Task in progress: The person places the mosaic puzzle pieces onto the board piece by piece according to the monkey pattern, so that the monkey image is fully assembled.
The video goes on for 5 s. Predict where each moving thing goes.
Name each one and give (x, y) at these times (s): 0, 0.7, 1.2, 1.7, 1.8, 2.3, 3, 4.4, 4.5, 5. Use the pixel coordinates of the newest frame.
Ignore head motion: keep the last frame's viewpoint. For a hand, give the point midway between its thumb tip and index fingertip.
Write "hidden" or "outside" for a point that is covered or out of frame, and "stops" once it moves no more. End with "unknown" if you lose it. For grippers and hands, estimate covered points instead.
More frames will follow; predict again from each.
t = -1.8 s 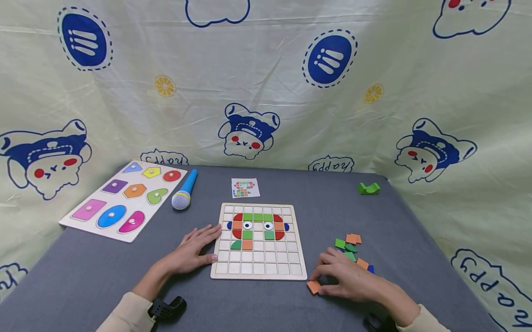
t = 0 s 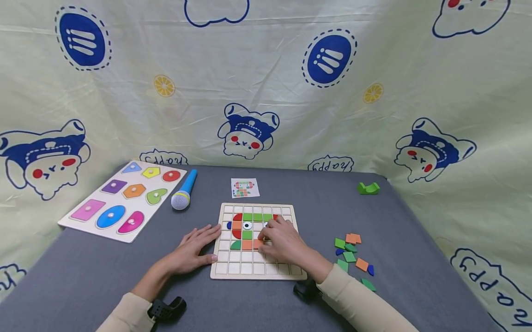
lime green square tile: (339, 243) (339, 243) (339, 243) (340, 243) (340, 243) (340, 242) (340, 243) (253, 254) (247, 254) (236, 255)
right hand: (270, 243) (270, 244) (287, 239) (323, 237) (329, 237) (342, 240) (349, 244) (266, 253) (260, 253) (248, 253)

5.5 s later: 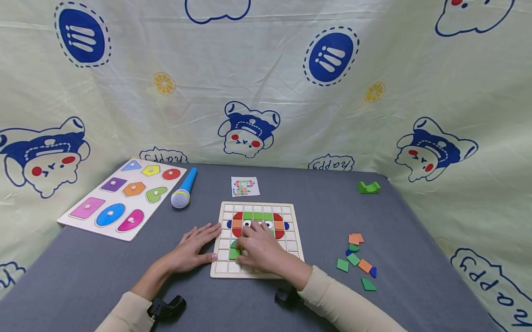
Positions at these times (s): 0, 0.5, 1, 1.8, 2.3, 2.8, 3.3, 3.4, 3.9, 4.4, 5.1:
green square tile: (343, 265) (343, 265) (343, 265) (342, 263) (342, 264) (342, 264) (309, 257) (300, 256) (258, 255) (248, 254) (247, 254)
right hand: (246, 253) (249, 252) (277, 248) (338, 261) (347, 264) (347, 264) (315, 257) (306, 256) (267, 254) (257, 252) (255, 253)

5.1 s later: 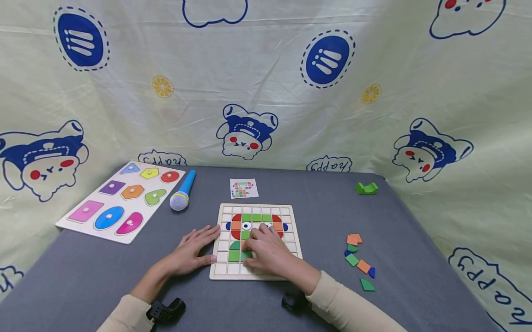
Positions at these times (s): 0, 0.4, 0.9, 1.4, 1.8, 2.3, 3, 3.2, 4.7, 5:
orange square tile: (352, 240) (352, 240) (352, 240) (352, 240) (353, 239) (353, 239) (353, 237) (353, 237) (265, 257) (259, 256)
right hand: (254, 254) (260, 253) (302, 242) (345, 239) (358, 239) (362, 239) (362, 237) (362, 238) (278, 254) (273, 253)

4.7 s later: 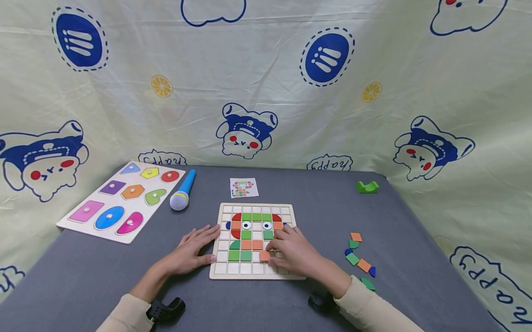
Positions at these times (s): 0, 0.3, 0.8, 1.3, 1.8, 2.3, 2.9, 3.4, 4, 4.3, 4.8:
orange square tile: (356, 237) (356, 237) (356, 237) (356, 237) (356, 237) (356, 237) (356, 236) (356, 237) (351, 234) (331, 236) (290, 249)
right hand: (278, 254) (273, 252) (271, 254) (271, 254) (296, 242) (339, 237) (365, 236) (365, 236) (361, 234) (342, 237) (300, 249)

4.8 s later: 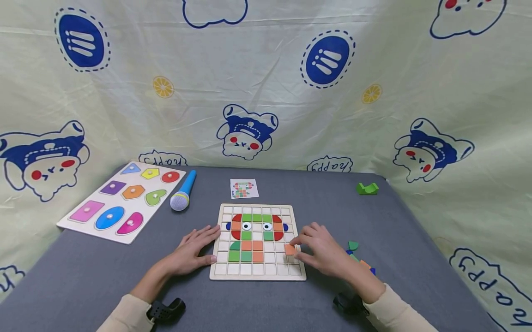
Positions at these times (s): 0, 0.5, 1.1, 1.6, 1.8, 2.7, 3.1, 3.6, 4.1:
orange square tile: (290, 250) (252, 262) (235, 267) stops
right hand: (300, 250) (264, 261) (247, 265) (245, 266) (245, 266) (304, 251) (340, 256) (356, 259) (362, 259)

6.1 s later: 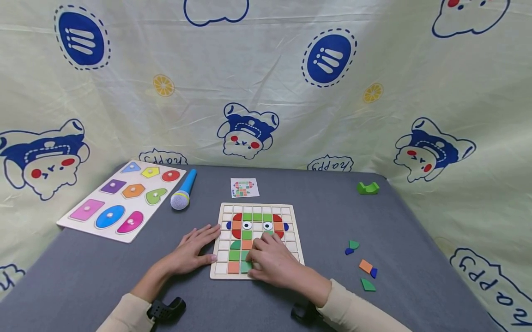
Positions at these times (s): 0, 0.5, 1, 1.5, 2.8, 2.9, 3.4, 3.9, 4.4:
green quarter-circle tile: (353, 244) (353, 244) (353, 244) (353, 244) (341, 245) (339, 245) (313, 247) (279, 253) (269, 256)
right hand: (258, 265) (264, 263) (313, 244) (352, 243) (348, 245) (347, 244) (321, 247) (287, 253) (279, 254)

